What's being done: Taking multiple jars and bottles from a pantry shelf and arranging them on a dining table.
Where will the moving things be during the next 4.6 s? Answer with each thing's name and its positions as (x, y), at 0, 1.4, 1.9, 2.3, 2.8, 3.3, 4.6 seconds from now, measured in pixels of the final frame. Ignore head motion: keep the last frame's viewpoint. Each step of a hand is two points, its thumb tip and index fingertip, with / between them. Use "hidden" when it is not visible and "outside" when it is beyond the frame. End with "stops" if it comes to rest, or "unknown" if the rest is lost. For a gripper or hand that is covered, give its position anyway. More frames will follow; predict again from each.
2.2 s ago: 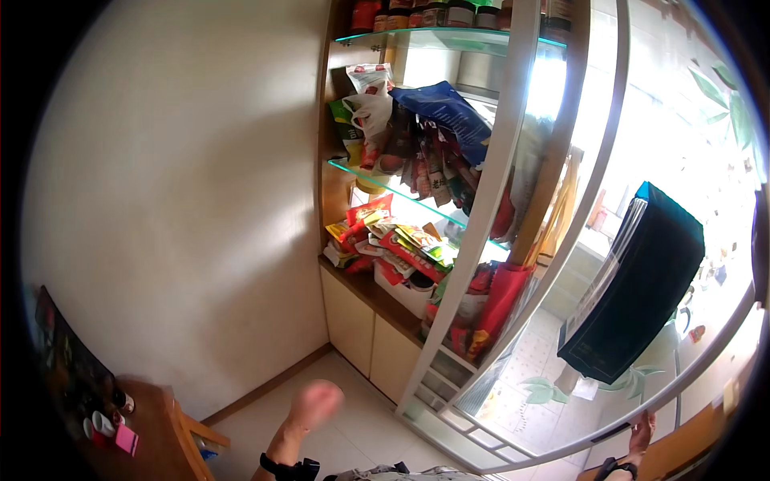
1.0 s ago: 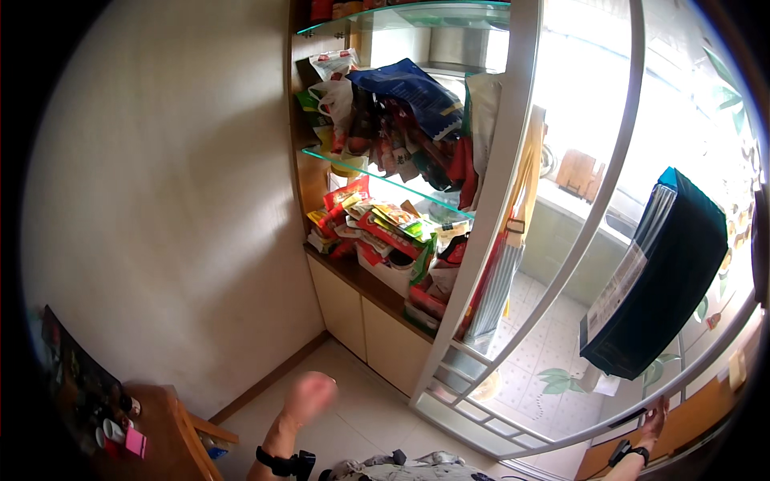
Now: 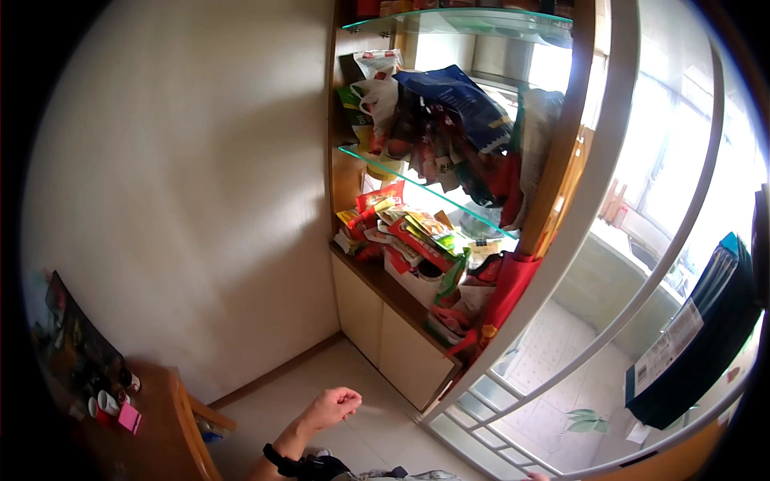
white-framed sliding glass door: (650, 283) (609, 175) (609, 175) (609, 175) (609, 175) (609, 175) hidden
large red-lidded bean paste jar: (367, 7) (367, 7) (367, 7) outside outside outside (246, 107)
left hand: (357, 398)/(357, 400) (298, 33)/(288, 41) (357, 1)/(353, 4) outside outside outside (229, 128)/(254, 110)
right hand: (523, 477)/(519, 478) (464, 152)/(466, 147) (441, 14)/(441, 3) (432, 15)/(427, 1) (440, 25)/(429, 6) (440, 27)/(426, 6) (266, 159)/(274, 127)

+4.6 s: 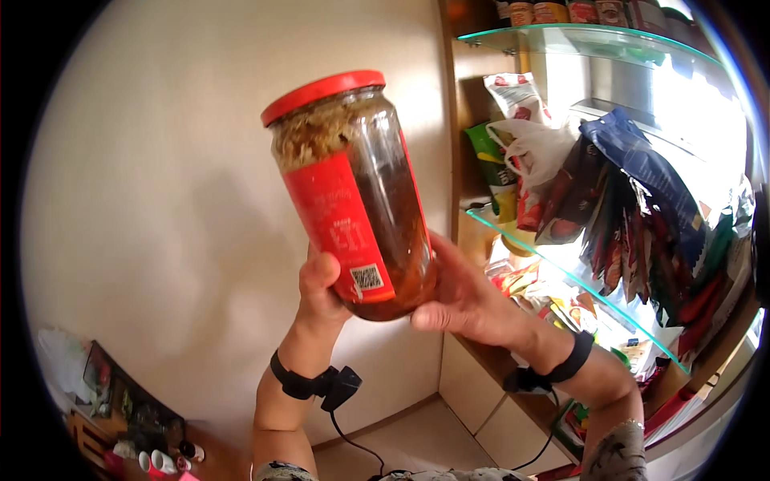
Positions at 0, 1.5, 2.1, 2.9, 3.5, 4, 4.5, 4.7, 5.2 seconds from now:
large red-lidded bean paste jar: (353, 198) (185, 419) (208, 420) (227, 426) outside hidden hidden hidden hidden
left hand: (323, 253)/(364, 189) (152, 448)/(172, 395) (207, 446)/(193, 393) (269, 451)/(201, 409) (179, 480)/(159, 463) unknown
right hand: (414, 318)/(407, 222) (245, 412)/(199, 459) (252, 399)/(234, 464) (262, 425)/(258, 475) (242, 427)/(248, 468) (260, 420)/(261, 432) (264, 422)/(263, 429) (266, 423)/(265, 429) (283, 433)/(282, 439)

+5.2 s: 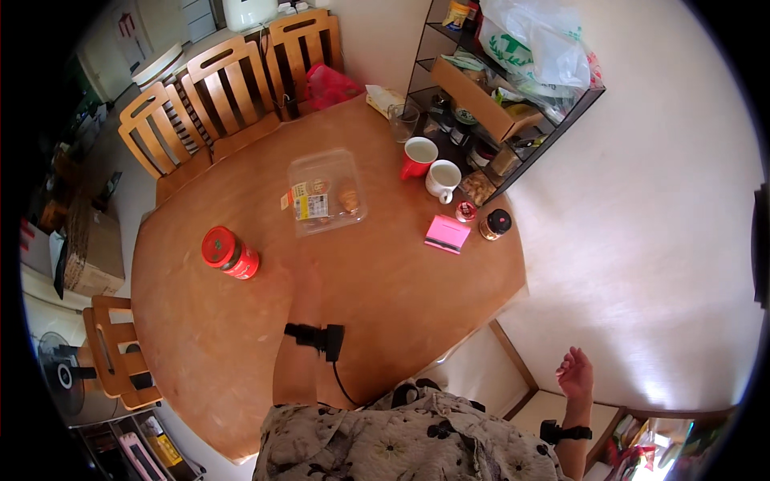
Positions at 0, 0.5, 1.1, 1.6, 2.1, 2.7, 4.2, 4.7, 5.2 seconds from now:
left hand: (300, 236)/(289, 243) (336, 192)/(346, 189) (481, 230)/(477, 211) unknown
right hand: (579, 346)/(574, 346) (579, 390)/(576, 389) (619, 449)/(614, 448) unknown

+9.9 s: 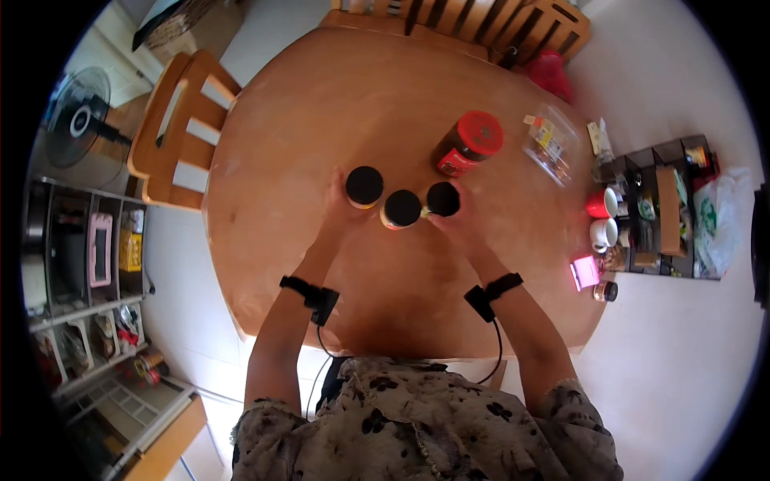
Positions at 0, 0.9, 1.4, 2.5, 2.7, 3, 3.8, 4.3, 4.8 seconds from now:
black-lidded jar with yellow label: (363, 189) hidden hidden hidden hidden hidden hidden hidden (359, 166)
left hand: (372, 193)/(348, 165) (573, 407)/(593, 390) outside unknown
right hand: (433, 211)/(454, 178) (535, 431)/(545, 424) outside unknown

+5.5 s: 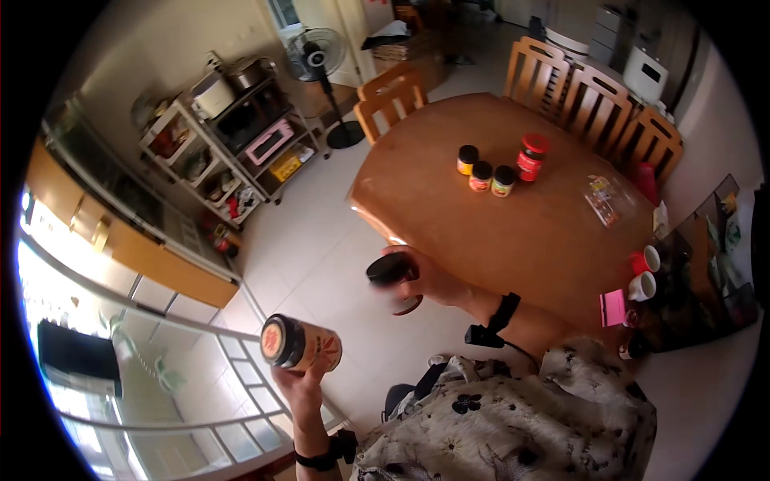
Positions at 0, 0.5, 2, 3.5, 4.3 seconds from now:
chili sauce jar with beige label: (301, 344) (377, 225) (428, 166) hidden hidden
black-lidded jar with dark red label: (396, 283) (462, 224) (448, 182) hidden hidden
left hand: (319, 356)/(299, 332) (392, 238)/(374, 216) (349, 298)/(352, 302) unknown
right hand: (397, 290)/(384, 251) (452, 226)/(470, 206) (423, 272)/(425, 269) unknown

